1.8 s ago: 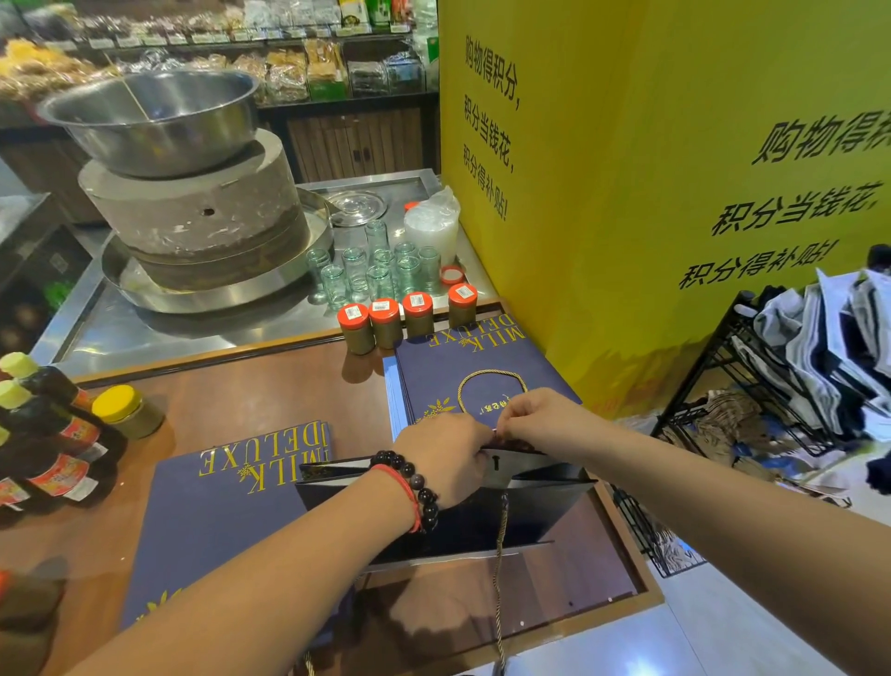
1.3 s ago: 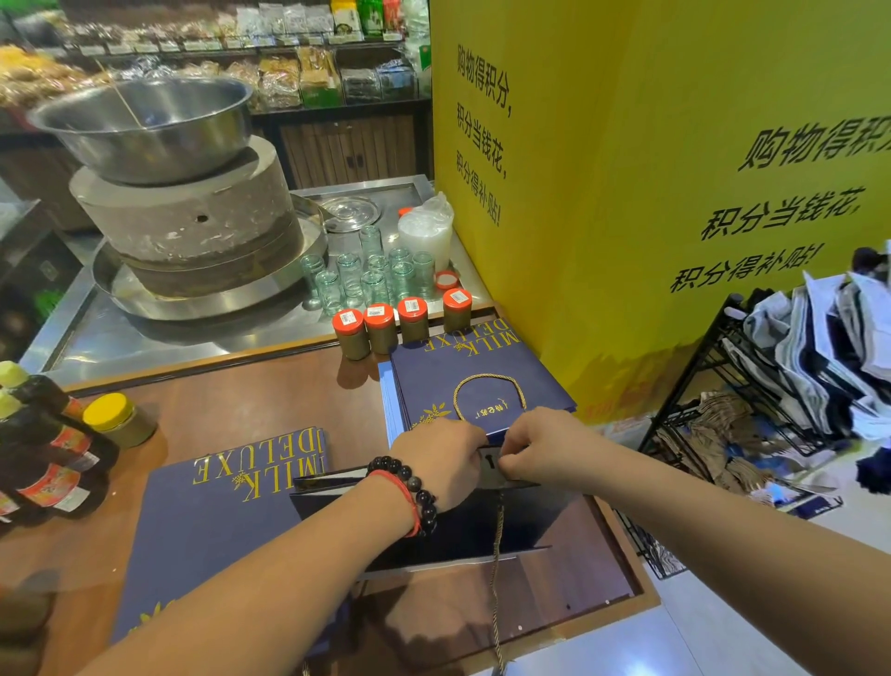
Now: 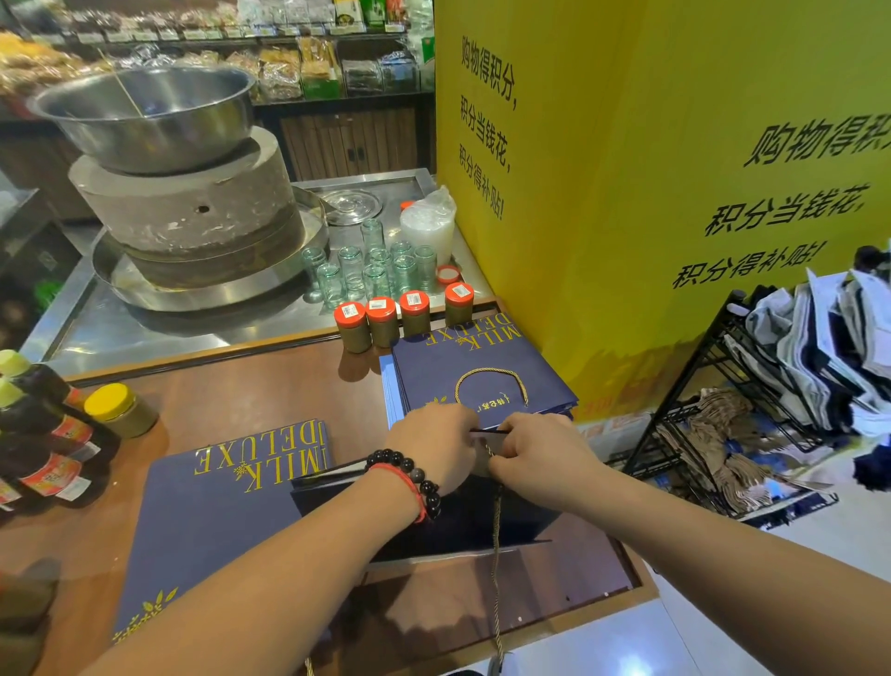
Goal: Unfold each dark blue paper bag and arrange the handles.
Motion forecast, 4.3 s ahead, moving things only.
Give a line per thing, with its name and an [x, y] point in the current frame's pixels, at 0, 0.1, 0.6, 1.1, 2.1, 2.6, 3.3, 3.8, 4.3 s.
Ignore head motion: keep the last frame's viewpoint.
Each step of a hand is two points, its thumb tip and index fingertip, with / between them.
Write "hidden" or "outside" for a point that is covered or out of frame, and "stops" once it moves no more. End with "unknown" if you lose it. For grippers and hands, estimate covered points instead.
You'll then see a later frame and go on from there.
dark blue paper bag with gold rope handles: [448, 516] [447, 516] [448, 508] [435, 499] [421, 490] [426, 485] [427, 487] [413, 469] [406, 475]
left hand: [466, 431]/[468, 443] [465, 426]/[465, 440] [466, 420]/[468, 430] [419, 452]/[400, 459] [388, 453]/[394, 447] [384, 453]/[384, 450] stops
right hand: [487, 447]/[514, 467] [489, 449]/[508, 465] [507, 446]/[508, 464] [510, 422]/[512, 446] [471, 506]/[467, 517] [549, 597]/[548, 618] [467, 569]/[458, 561] [391, 486]/[400, 481] [397, 477]/[401, 461]

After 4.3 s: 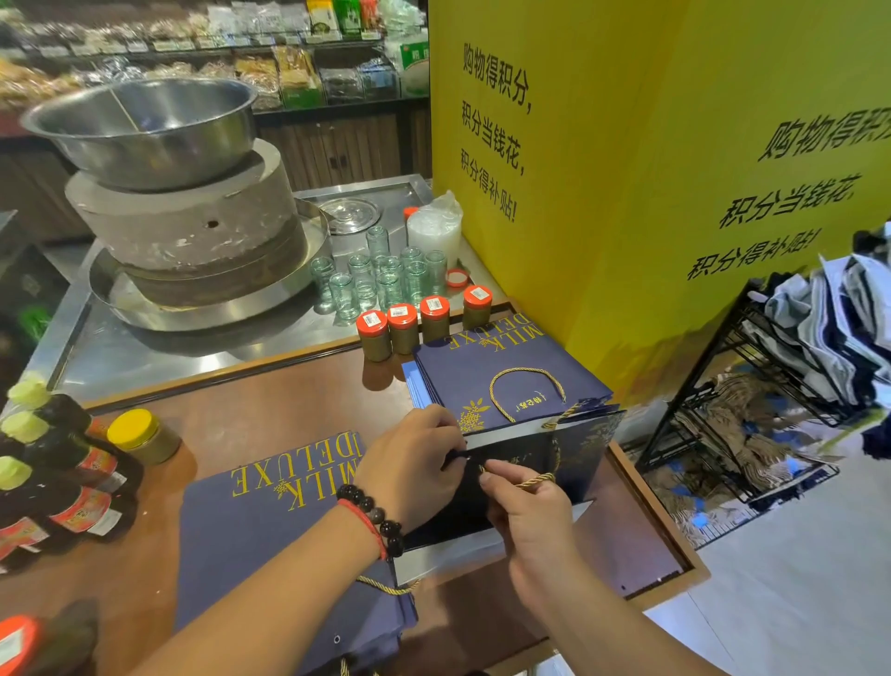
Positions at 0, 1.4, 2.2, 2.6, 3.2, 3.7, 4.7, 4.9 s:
dark blue paper bag with gold rope handles: [490, 477] [489, 487] [499, 513] [496, 516] [501, 510] [500, 498] stops
left hand: [465, 451]/[463, 449] [458, 491]/[453, 481] [464, 501]/[462, 492] [458, 492]/[466, 489] [463, 490]/[465, 492] [461, 488]/[464, 486] [459, 476]/[458, 471] [461, 477]/[459, 473]
right hand: [480, 479]/[481, 464] [506, 456]/[521, 487] [474, 466]/[473, 484] [478, 459]/[479, 474] [512, 417]/[508, 440] [533, 424]/[527, 417] [456, 565]/[458, 569] [455, 590]/[456, 589]

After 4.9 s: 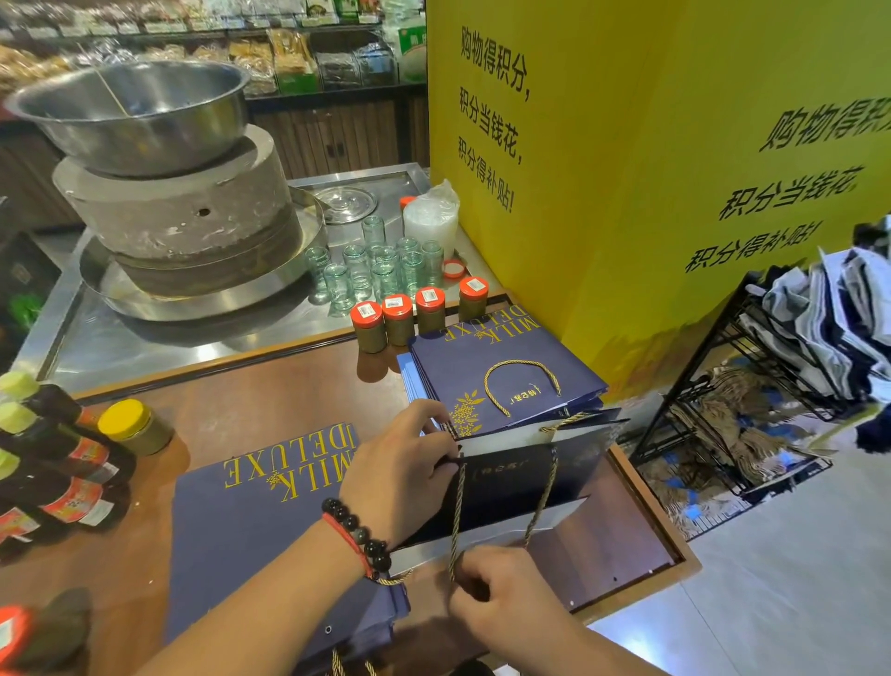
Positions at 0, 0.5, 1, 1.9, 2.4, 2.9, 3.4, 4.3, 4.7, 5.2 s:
dark blue paper bag with gold rope handles: [494, 488] [482, 488] [498, 501] [501, 488] [509, 482] [538, 507] [518, 535] [512, 532] [517, 533] [553, 577]
left hand: [452, 470]/[449, 467] [450, 471]/[449, 467] [453, 481]/[453, 479] [464, 484]/[468, 472] [495, 460]/[492, 449] [558, 616]/[561, 578] outside/[535, 637] outside/[517, 630] [474, 614]/[460, 611] outside/[494, 668]
right hand: [444, 584]/[446, 582] [500, 487]/[509, 500] [529, 439]/[526, 442] [593, 368]/[601, 359] [581, 440]/[561, 428] [642, 548]/[623, 541] [607, 659]/[570, 611] outside/[622, 609] [634, 588]/[627, 574] [668, 608]/[667, 606]

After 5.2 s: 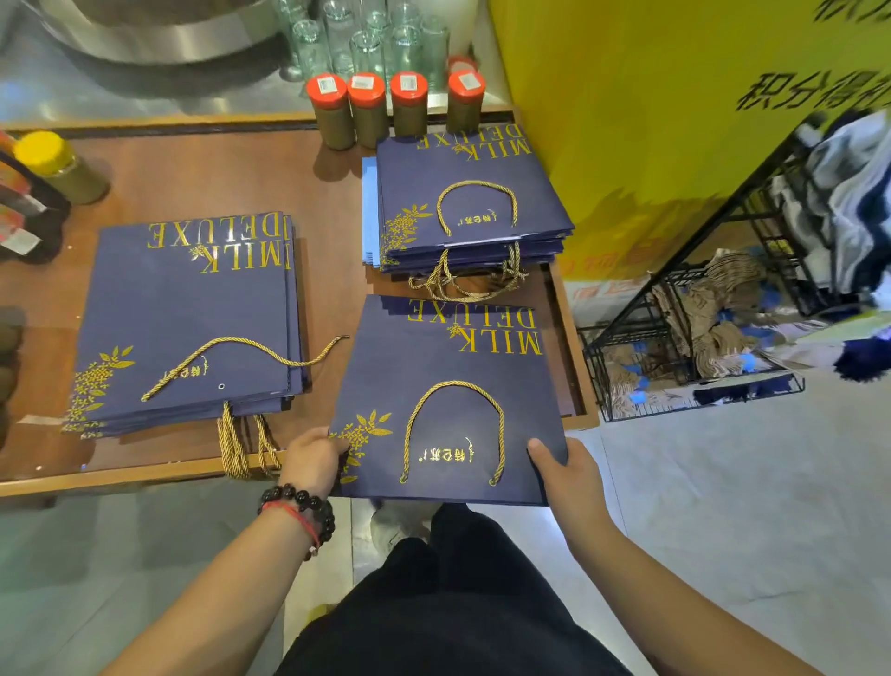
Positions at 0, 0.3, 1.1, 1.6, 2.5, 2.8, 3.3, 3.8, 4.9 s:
dark blue paper bag with gold rope handles: [450, 397] [459, 358] [483, 235] [471, 199] [473, 183] [467, 179] stops
dark blue paper bag with gold rope handles: [188, 318] [188, 318] [188, 318] [188, 318] [188, 318] [188, 318] [194, 314] [175, 304] [385, 332]
left hand: [342, 448]/[350, 442] [339, 426]/[351, 423] [397, 290]/[407, 281] [414, 232]/[405, 235] [375, 242]/[365, 233] [250, 311]/[248, 295] [107, 392]/[106, 365] [86, 397]/[89, 314] [337, 288]/[332, 283]
right hand: [535, 438]/[539, 439] [561, 420]/[563, 417] [574, 250]/[581, 256] [554, 199]/[557, 205] [475, 233]/[478, 226] [334, 318]/[339, 303] [247, 365]/[273, 344] [255, 343]/[243, 323] [560, 264]/[547, 263]

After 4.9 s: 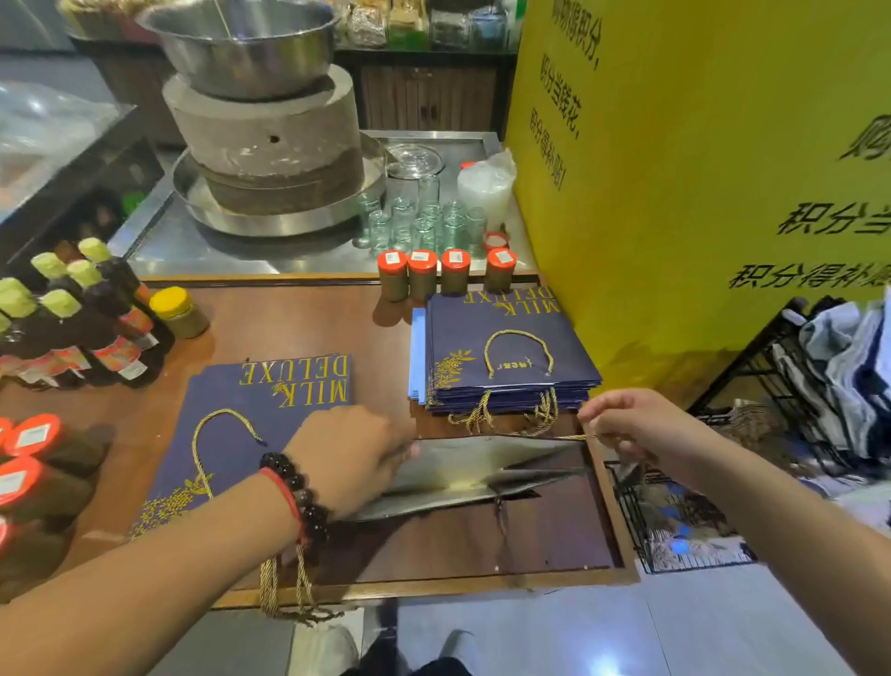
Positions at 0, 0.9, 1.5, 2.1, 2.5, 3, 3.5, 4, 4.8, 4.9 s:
dark blue paper bag with gold rope handles: [439, 477] [443, 433] [457, 447] [457, 457] [458, 462] [459, 469] [458, 471] [463, 476] [460, 485] [458, 484]
left hand: [415, 447]/[403, 436] [470, 370]/[453, 374] [492, 394]/[476, 400] [497, 400]/[487, 399] [498, 404]/[485, 409] [499, 415]/[499, 415] [498, 411]/[497, 421] [493, 409]/[491, 415] [484, 402]/[478, 410] [489, 401]/[477, 409]
right hand: [592, 427]/[581, 426] [553, 343]/[550, 332] [500, 383]/[499, 387] [506, 404]/[497, 397] [509, 407]/[500, 397] [510, 421]/[500, 414] [518, 410]/[495, 397] [508, 427]/[527, 439] [506, 436]/[515, 451] [508, 434]/[515, 448]

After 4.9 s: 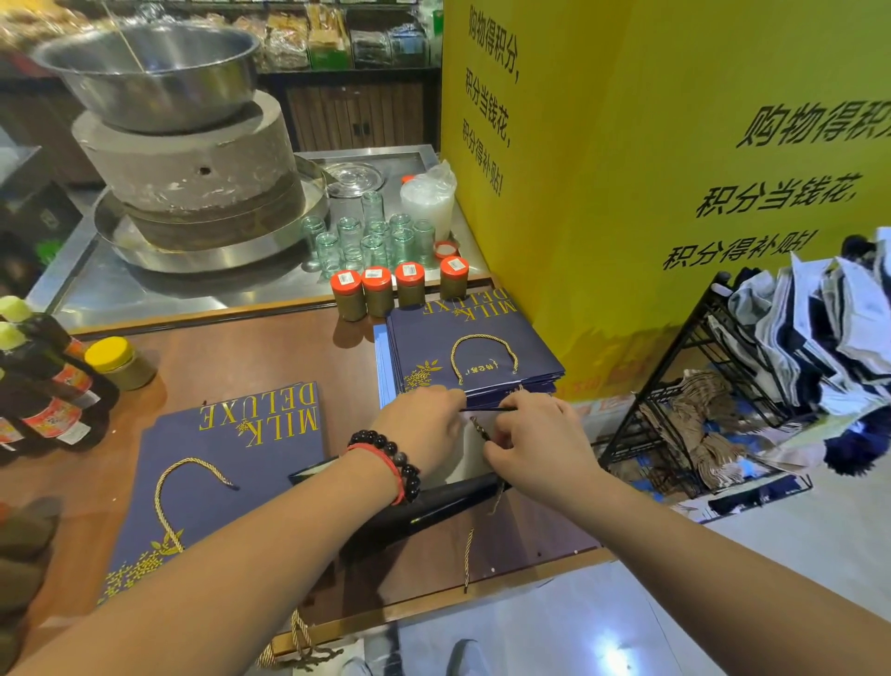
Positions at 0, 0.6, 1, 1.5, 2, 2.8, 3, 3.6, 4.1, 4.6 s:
dark blue paper bag with gold rope handles: [443, 495] [438, 472] [420, 470] [409, 452] [425, 441] [427, 433] [426, 433] [425, 428] [419, 427] [413, 423]
left hand: [461, 408]/[451, 418] [447, 390]/[436, 402] [414, 436]/[411, 436] [362, 450]/[362, 440] [360, 436]/[364, 428] [360, 426]/[361, 415] [368, 417]/[367, 412] [366, 411]/[374, 405] stops
right hand: [484, 438]/[493, 450] [509, 450]/[513, 459] [499, 442]/[506, 450] [490, 452]/[495, 453] [465, 490]/[458, 485] [550, 574]/[553, 580] [513, 576]/[504, 567] [399, 446]/[395, 440] [397, 432]/[396, 435] [382, 432]/[380, 429]

